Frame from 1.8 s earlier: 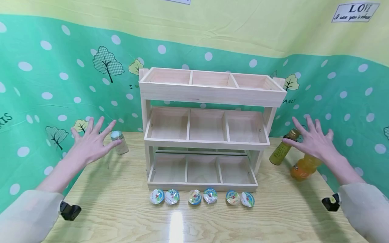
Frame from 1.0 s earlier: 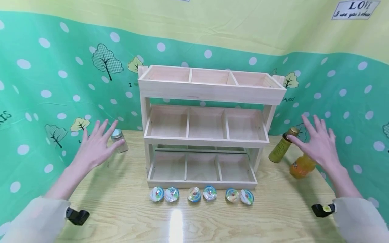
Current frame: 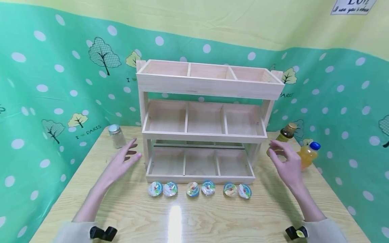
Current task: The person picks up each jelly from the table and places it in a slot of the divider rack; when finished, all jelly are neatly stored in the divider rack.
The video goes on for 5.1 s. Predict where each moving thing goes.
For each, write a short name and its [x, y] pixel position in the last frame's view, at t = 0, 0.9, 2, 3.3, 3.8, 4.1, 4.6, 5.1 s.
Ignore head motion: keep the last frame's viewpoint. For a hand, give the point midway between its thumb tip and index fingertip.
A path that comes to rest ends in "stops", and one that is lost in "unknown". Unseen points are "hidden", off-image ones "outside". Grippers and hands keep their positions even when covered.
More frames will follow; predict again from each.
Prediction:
jelly cup with blue and white lid: [244, 191] [244, 191] [244, 190] [220, 171] [185, 157] [172, 156] [164, 159] [162, 158]
left hand: [134, 146] [144, 158] [144, 161] stops
right hand: [269, 146] [238, 185] [242, 193] [217, 173] [182, 160] [168, 158] [157, 160] [155, 160]

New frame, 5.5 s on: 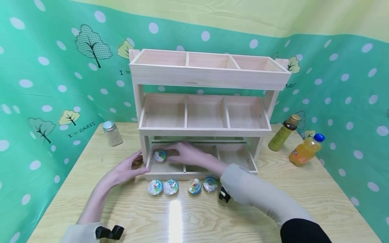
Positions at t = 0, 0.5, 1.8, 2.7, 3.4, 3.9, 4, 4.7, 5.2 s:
jelly cup with blue and yellow lid: [231, 185] [231, 185] [232, 185] [233, 186] [206, 162] [181, 156] [179, 156] [174, 161] [174, 161]
right hand: [161, 156] [194, 157] [229, 188] [229, 188] [200, 165] [174, 158] [172, 158] [168, 163] [168, 162]

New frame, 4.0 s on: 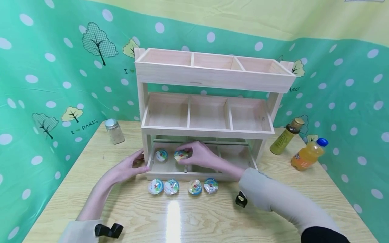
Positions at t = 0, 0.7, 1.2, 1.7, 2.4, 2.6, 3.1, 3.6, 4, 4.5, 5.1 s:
jelly cup with blue and white lid: [211, 186] [211, 186] [211, 186] [211, 186] [211, 186] [211, 186] [211, 185] [211, 186] [210, 186] [212, 187] [211, 170]
right hand: [174, 158] [169, 163] [169, 162] [183, 158] [204, 181] [208, 185] [213, 187] [207, 188] [205, 188] [208, 189] [208, 173]

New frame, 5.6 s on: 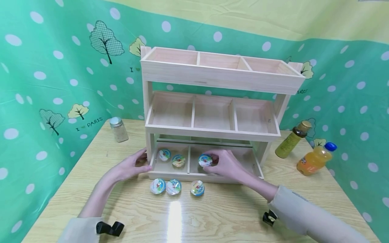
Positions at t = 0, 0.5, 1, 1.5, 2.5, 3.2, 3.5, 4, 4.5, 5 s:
jelly cup with blue and white lid: [205, 161] [197, 163] stops
right hand: [201, 163] [193, 166] [192, 167] [192, 166] [194, 163] [191, 187] [191, 190] [191, 192] [192, 192] [197, 188]

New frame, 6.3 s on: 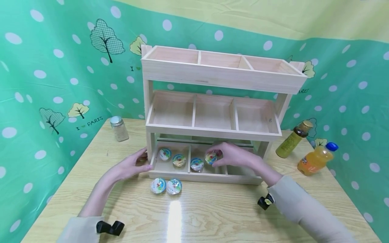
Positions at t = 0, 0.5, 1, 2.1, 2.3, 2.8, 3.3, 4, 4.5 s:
jelly cup with blue and white lid: [174, 187] [174, 187] [174, 187] [174, 187] [174, 187] [174, 187] [174, 187] [174, 188] [182, 184]
right hand: [207, 161] [208, 159] [206, 160] [186, 163] [176, 172] [166, 189] [167, 192] [168, 192] [176, 188]

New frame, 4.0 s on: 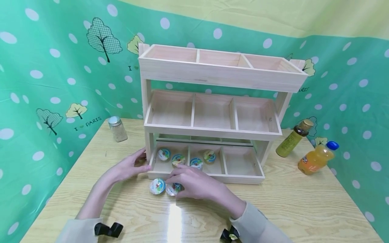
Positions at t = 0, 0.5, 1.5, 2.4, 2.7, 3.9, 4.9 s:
jelly cup with blue and white lid: [173, 188] [181, 185] [226, 161] [233, 156] [231, 157] hidden [232, 158]
right hand: [167, 193] [175, 189] [220, 163] [227, 158] [226, 160] [210, 151] [155, 174]

